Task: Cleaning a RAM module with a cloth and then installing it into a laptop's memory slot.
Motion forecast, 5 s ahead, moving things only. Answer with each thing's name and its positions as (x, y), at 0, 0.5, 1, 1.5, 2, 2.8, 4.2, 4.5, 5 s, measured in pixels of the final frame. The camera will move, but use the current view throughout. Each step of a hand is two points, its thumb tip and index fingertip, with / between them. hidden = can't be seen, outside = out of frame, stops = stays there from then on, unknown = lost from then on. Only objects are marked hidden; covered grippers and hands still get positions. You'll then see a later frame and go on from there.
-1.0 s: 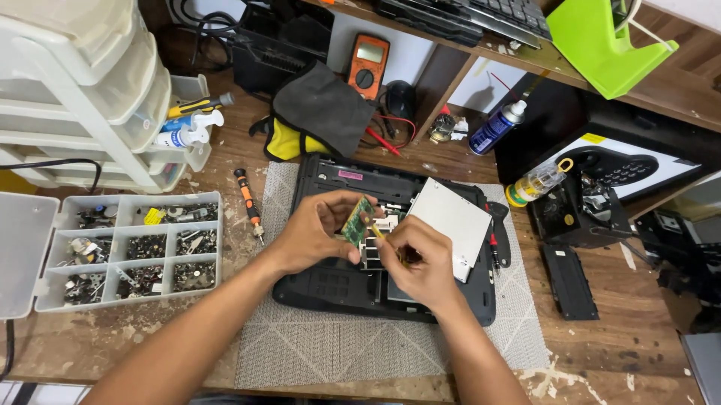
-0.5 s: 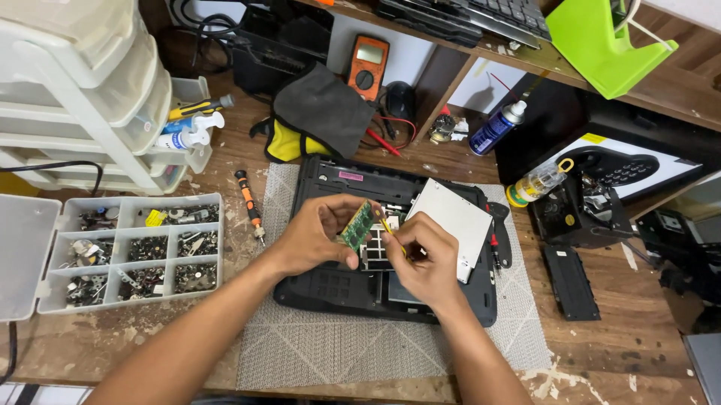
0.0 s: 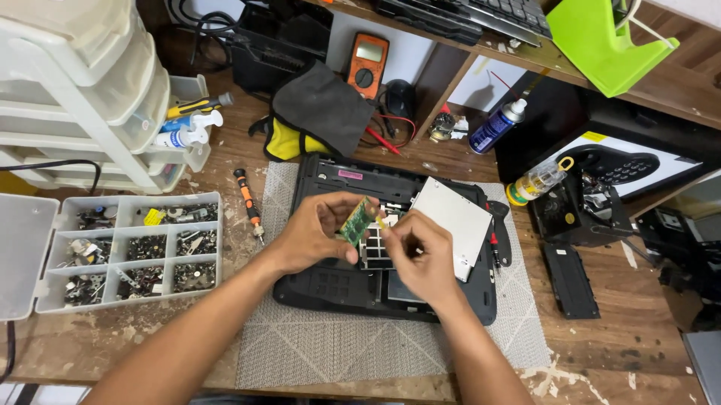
green RAM module: (356, 222) (346, 216) (355, 214) (346, 208) (346, 212) (348, 219) (360, 229) stops
small yellow screwdriver: (391, 233) (406, 232) (404, 231) (402, 229) (405, 229) (395, 238) (401, 234) (396, 232) (394, 235)
left hand: (361, 261)/(375, 201) (314, 219)/(381, 206) (332, 210)/(382, 204) (352, 208)/(374, 198) (369, 230)/(379, 204) (371, 239)/(381, 212) (380, 251)/(389, 241) (379, 253)/(390, 242) (371, 247)/(391, 237)
right hand: (384, 229)/(391, 244) (403, 228)/(394, 223) (392, 230)/(389, 225) (390, 223)/(386, 219) (393, 224)/(390, 220) (380, 229)/(380, 227) (386, 223)/(388, 224) (380, 227)/(382, 227) (384, 228)/(380, 226)

